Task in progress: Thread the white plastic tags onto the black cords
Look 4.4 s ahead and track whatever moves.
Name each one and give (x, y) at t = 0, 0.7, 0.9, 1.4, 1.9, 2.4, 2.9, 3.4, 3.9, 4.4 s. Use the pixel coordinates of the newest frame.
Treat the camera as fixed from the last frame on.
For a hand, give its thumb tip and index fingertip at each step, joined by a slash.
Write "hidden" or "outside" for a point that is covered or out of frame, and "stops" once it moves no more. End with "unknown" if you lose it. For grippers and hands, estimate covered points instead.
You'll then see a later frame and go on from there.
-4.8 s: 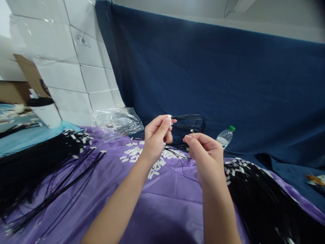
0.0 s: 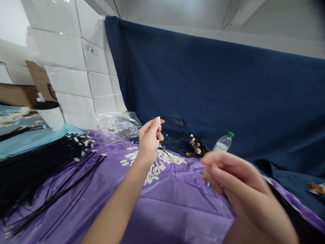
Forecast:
black cord bundle with white connectors: (175, 133) (174, 130) (170, 128) (166, 125) (163, 123) (161, 124) (161, 123) (163, 124) (167, 128) (167, 129)
left hand: (160, 117)/(163, 121) (152, 116)/(156, 119) (148, 116)/(151, 119) (149, 118)/(152, 118) (147, 118)/(149, 117) (145, 117)/(148, 115) (144, 117)/(146, 115) (144, 116)/(148, 116) stops
right hand: (213, 172)/(204, 163) (184, 146)/(190, 167) (202, 140)/(212, 166) (181, 143)/(176, 153) (186, 149)/(187, 159) (189, 159)/(187, 169) (188, 158)/(183, 154) (186, 154)/(181, 151) (165, 155)/(164, 163) (171, 152)/(169, 151)

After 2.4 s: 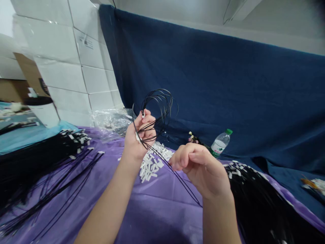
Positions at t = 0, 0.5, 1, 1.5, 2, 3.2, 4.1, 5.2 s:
black cord bundle with white connectors: (158, 121) (159, 120) (161, 121) (165, 125) (165, 126) (182, 134) stops
left hand: (143, 113)/(145, 112) (142, 113)/(143, 112) (141, 112)/(146, 112) (140, 111)/(148, 113) (141, 111)/(148, 113) (161, 114)/(167, 120) (169, 119)/(173, 124) (170, 119)/(174, 125)
right hand: (188, 157)/(186, 168) (187, 156)/(182, 152) (185, 152)/(180, 149) (163, 152)/(162, 161) (169, 150)/(167, 148) (187, 149)/(191, 159) (207, 138)/(205, 144) (197, 139)/(184, 139)

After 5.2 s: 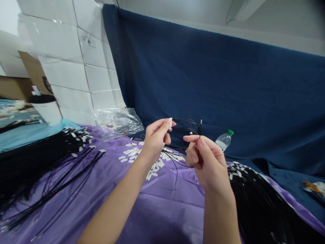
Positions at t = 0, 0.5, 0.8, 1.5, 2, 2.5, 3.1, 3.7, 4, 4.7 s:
right hand: (198, 139)/(185, 138) (192, 146)/(186, 141) (188, 152)/(189, 145) (187, 166)/(185, 157) (187, 170)/(181, 161) (186, 170)/(180, 170) (194, 168)/(186, 168) (193, 167)/(187, 167) (195, 168)/(187, 170) (207, 150)/(186, 146)

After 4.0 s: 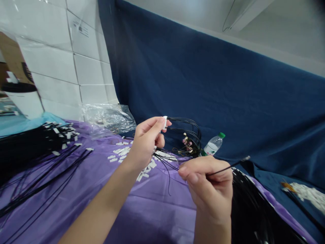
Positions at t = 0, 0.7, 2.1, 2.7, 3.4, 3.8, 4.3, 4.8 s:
right hand: (190, 173)/(182, 176) (203, 154)/(181, 148) (190, 142)/(191, 143) (187, 146)/(197, 151) (217, 135)/(206, 157) (214, 133)/(203, 155) (205, 136)/(187, 156) (202, 135)/(189, 154)

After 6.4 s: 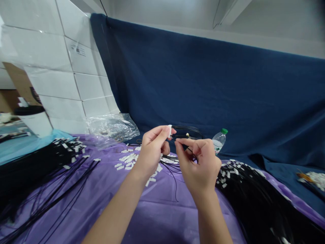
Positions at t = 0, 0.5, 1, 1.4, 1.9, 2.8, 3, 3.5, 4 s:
black cord bundle with white connectors: (186, 134) (187, 136) (182, 133) (155, 121) (150, 120) (170, 131) (179, 130) (188, 133) (184, 134)
left hand: (171, 126)/(175, 133) (174, 129)/(179, 136) (170, 125)/(174, 132) (131, 118)/(134, 121) (120, 118)/(126, 120) (147, 120)/(152, 124) (158, 125)/(162, 127) (172, 129)/(176, 134) (173, 130)/(178, 133)
right hand: (180, 144)/(191, 157) (183, 142)/(196, 153) (178, 143)/(191, 149) (169, 164)/(176, 167) (190, 133)/(192, 137) (194, 146)/(219, 135) (180, 148)/(191, 142) (181, 146)/(187, 153) (182, 143)/(190, 151)

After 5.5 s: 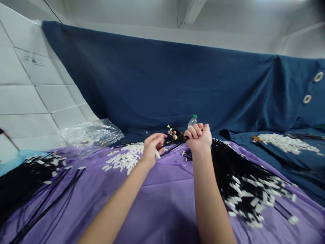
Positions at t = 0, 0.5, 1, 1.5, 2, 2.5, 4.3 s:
black cord bundle with white connectors: (175, 142) (252, 120) hidden hidden hidden hidden hidden
left hand: (164, 134)/(166, 137) (154, 155)/(178, 160) (144, 161)/(169, 155) (150, 152)/(147, 128) (148, 152)/(151, 149) (147, 148)/(155, 143) unknown
right hand: (207, 120)/(200, 127) (239, 125)/(241, 130) (135, 203)/(138, 157) (107, 230)/(120, 145) (148, 190)/(130, 146) (148, 182)/(137, 146) (148, 159)/(148, 146)

